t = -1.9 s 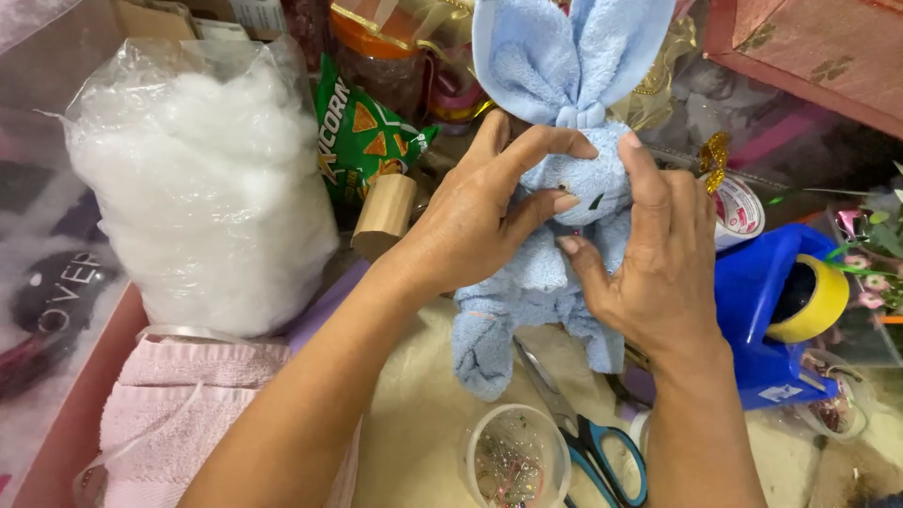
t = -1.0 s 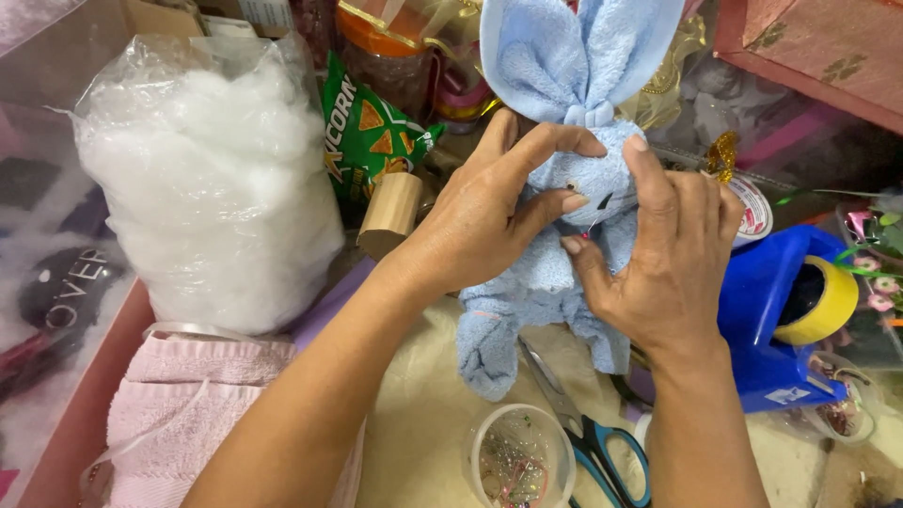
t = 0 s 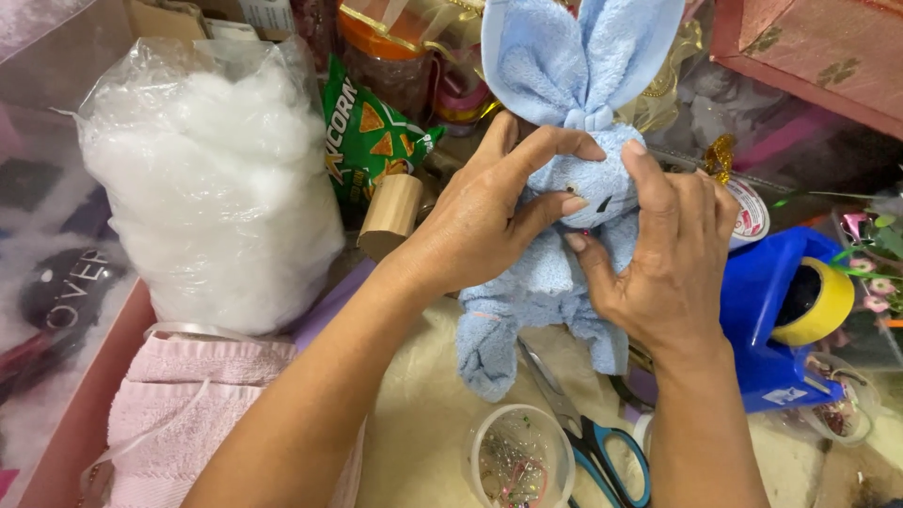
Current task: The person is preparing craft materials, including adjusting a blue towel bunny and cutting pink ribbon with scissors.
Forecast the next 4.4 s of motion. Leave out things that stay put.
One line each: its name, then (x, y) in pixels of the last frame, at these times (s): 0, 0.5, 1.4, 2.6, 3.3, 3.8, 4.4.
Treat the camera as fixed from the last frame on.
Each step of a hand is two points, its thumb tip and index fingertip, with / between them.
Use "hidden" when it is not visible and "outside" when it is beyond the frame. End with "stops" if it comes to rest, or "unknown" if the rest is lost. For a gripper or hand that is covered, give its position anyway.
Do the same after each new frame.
left hand: (573, 198)/(594, 153) (571, 197)/(588, 151) (577, 195)/(594, 149) (589, 210)/(602, 157) (583, 203)/(593, 148) stops
right hand: (575, 229)/(633, 150) (612, 224)/(666, 182) (595, 231)/(602, 244) (613, 227)/(611, 243) (602, 229)/(609, 233) (602, 224)/(610, 237) (601, 219)/(615, 244)

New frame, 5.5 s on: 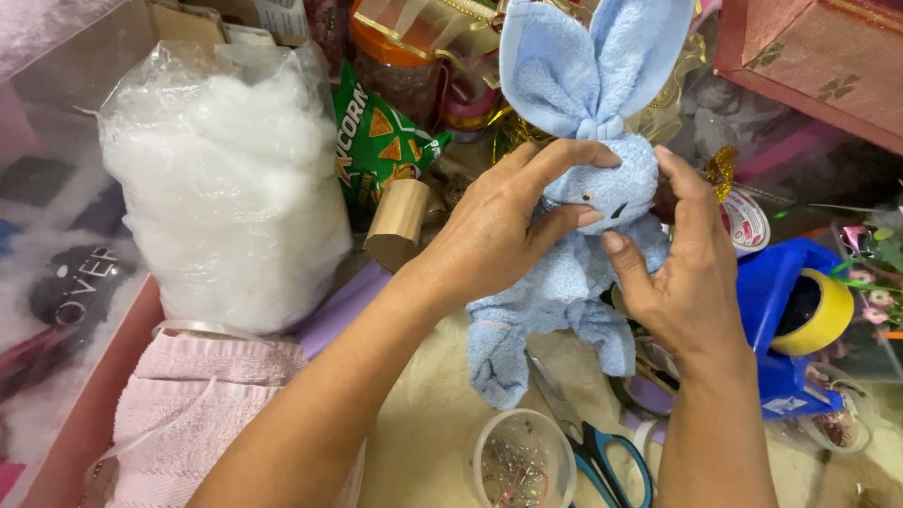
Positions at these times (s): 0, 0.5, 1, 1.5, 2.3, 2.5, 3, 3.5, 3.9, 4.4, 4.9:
left hand: (590, 212)/(609, 164) (592, 220)/(612, 174) (596, 225)/(618, 184) (593, 222)/(619, 184) (608, 249)/(624, 172) (604, 246)/(621, 171) (605, 245)/(617, 179) (601, 235)/(616, 186) (599, 252)/(620, 186) (599, 238)/(613, 186) (608, 264)/(625, 181)
right hand: (612, 232)/(663, 155) (607, 237)/(662, 149) (605, 237)/(658, 160) (602, 238)/(661, 173) (622, 242)/(646, 159) (609, 247)/(650, 163) (607, 251)/(647, 165) (604, 256)/(644, 168) (606, 254)/(647, 168) (602, 257)/(648, 167) (614, 256)/(650, 167)

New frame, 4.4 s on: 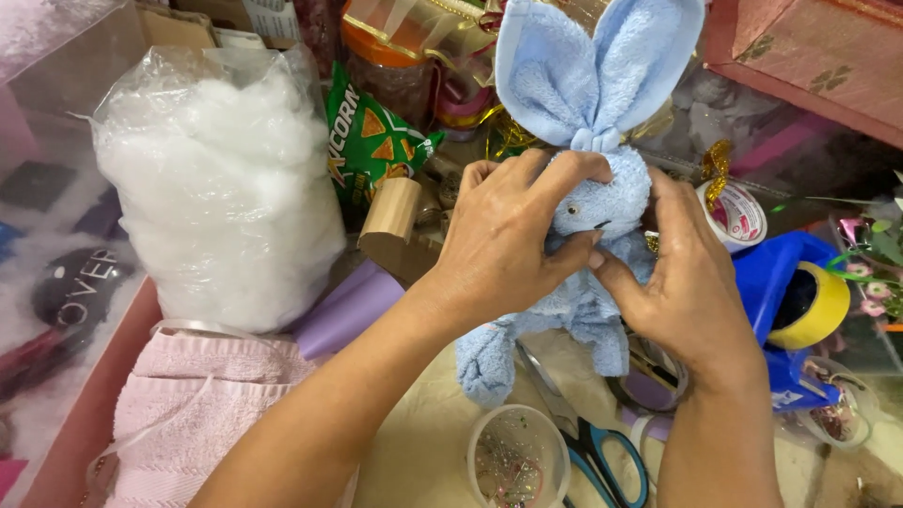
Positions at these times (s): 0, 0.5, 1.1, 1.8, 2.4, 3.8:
blue towel bunny: (570, 241) (576, 243) (577, 253) (550, 216) (558, 223) (571, 231)
left hand: (589, 233)/(600, 181) (597, 259)/(612, 175) (543, 276)/(615, 142) (527, 245)/(510, 172) (556, 202)/(521, 141) (591, 219)/(568, 140)
right hand: (593, 253)/(638, 162) (605, 251)/(640, 162) (605, 243)/(631, 165) (632, 235)/(650, 154) (633, 245)/(626, 224) (615, 245)/(646, 156)

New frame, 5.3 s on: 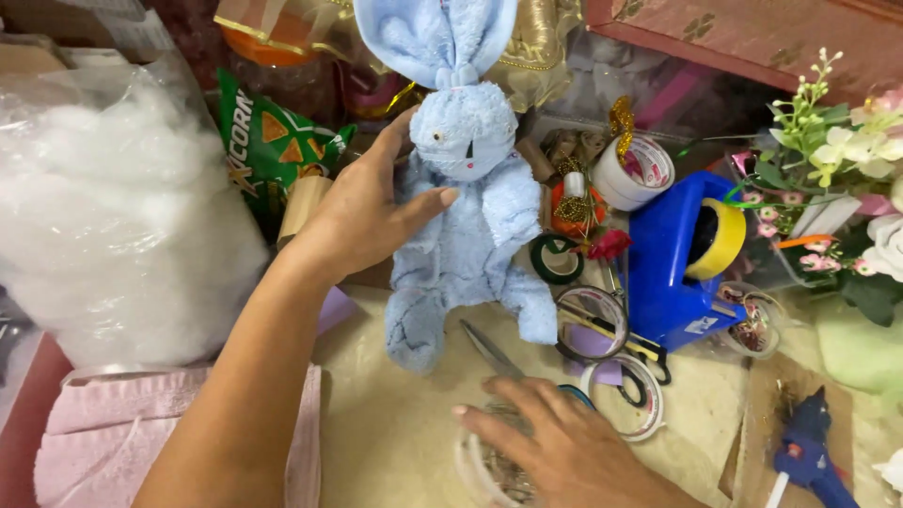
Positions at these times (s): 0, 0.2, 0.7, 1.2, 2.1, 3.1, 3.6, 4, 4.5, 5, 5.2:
blue towel bunny: (459, 195) (460, 196) (460, 196) (462, 198) (465, 196) (473, 202) (477, 208) stops
clear plastic tub of pins: (501, 463) (638, 460) (845, 345) (825, 321) hidden (812, 333) stops
left hand: (448, 193)/(418, 108) (447, 196)/(413, 108) (447, 198)/(420, 113) (446, 200)/(416, 117) (454, 196)/(409, 101) (475, 199)/(430, 116) (491, 157)/(432, 131) (494, 162)/(445, 136) (467, 165)/(460, 133) (489, 182)/(445, 126) (492, 176)/(448, 126)
right hand: outside/(463, 412) (620, 491)/(605, 388) (808, 353)/(886, 312) (777, 316)/(834, 324) (740, 361)/(747, 340) (527, 268)/(527, 190) (519, 282)/(517, 207) (525, 284)/(519, 210) (542, 281)/(525, 219) (536, 272)/(519, 216) (538, 274)/(520, 217)

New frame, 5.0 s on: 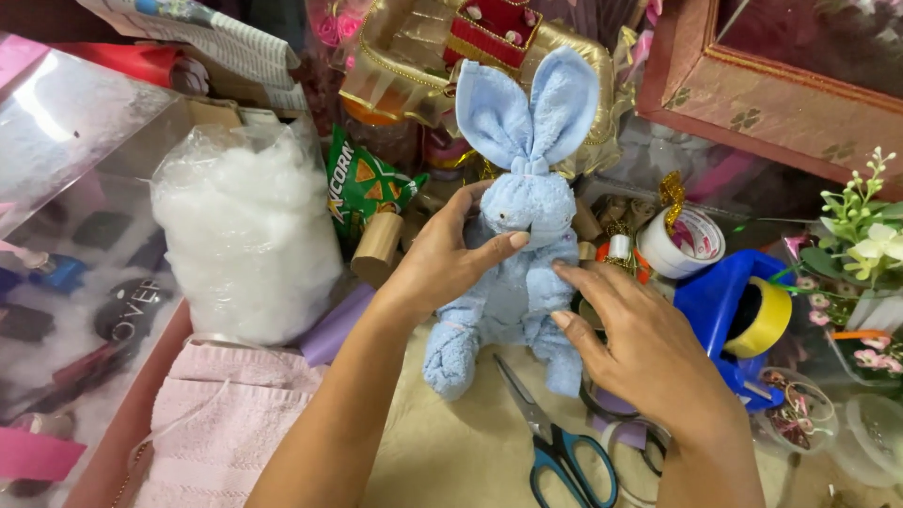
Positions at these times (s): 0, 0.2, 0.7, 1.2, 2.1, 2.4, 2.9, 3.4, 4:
left hand: (523, 234)/(498, 184) (526, 230)/(500, 184) (521, 230)/(498, 194) (508, 216)/(484, 168) (510, 217)/(524, 215) (518, 220)/(518, 218) (510, 219)/(514, 221) (515, 220)/(517, 217) (511, 210)/(505, 203)

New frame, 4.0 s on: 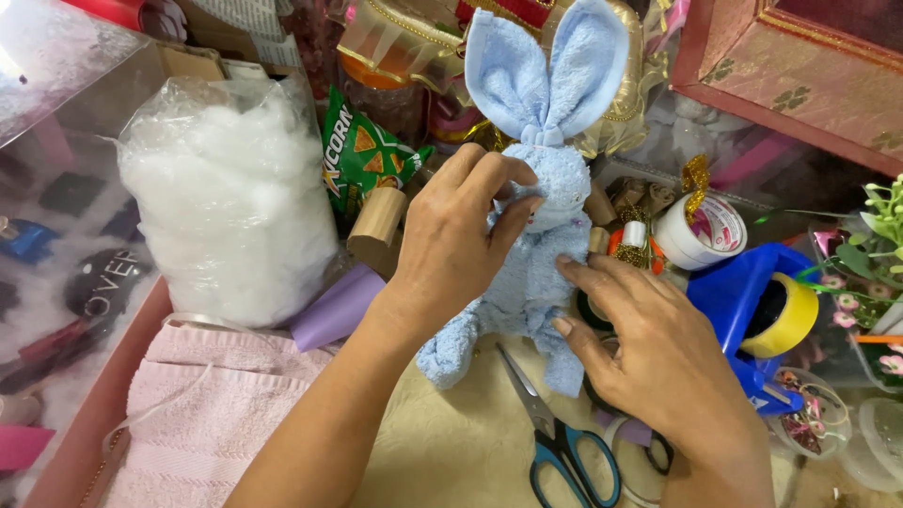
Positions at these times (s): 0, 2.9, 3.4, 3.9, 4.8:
blue towel bunny: (531, 240) (506, 237) (535, 258) (612, 293) (603, 289)
left hand: (532, 191)/(525, 183) (479, 252)/(466, 190) (524, 288)/(504, 194) (589, 352)/(591, 233) (589, 346)/(590, 224)

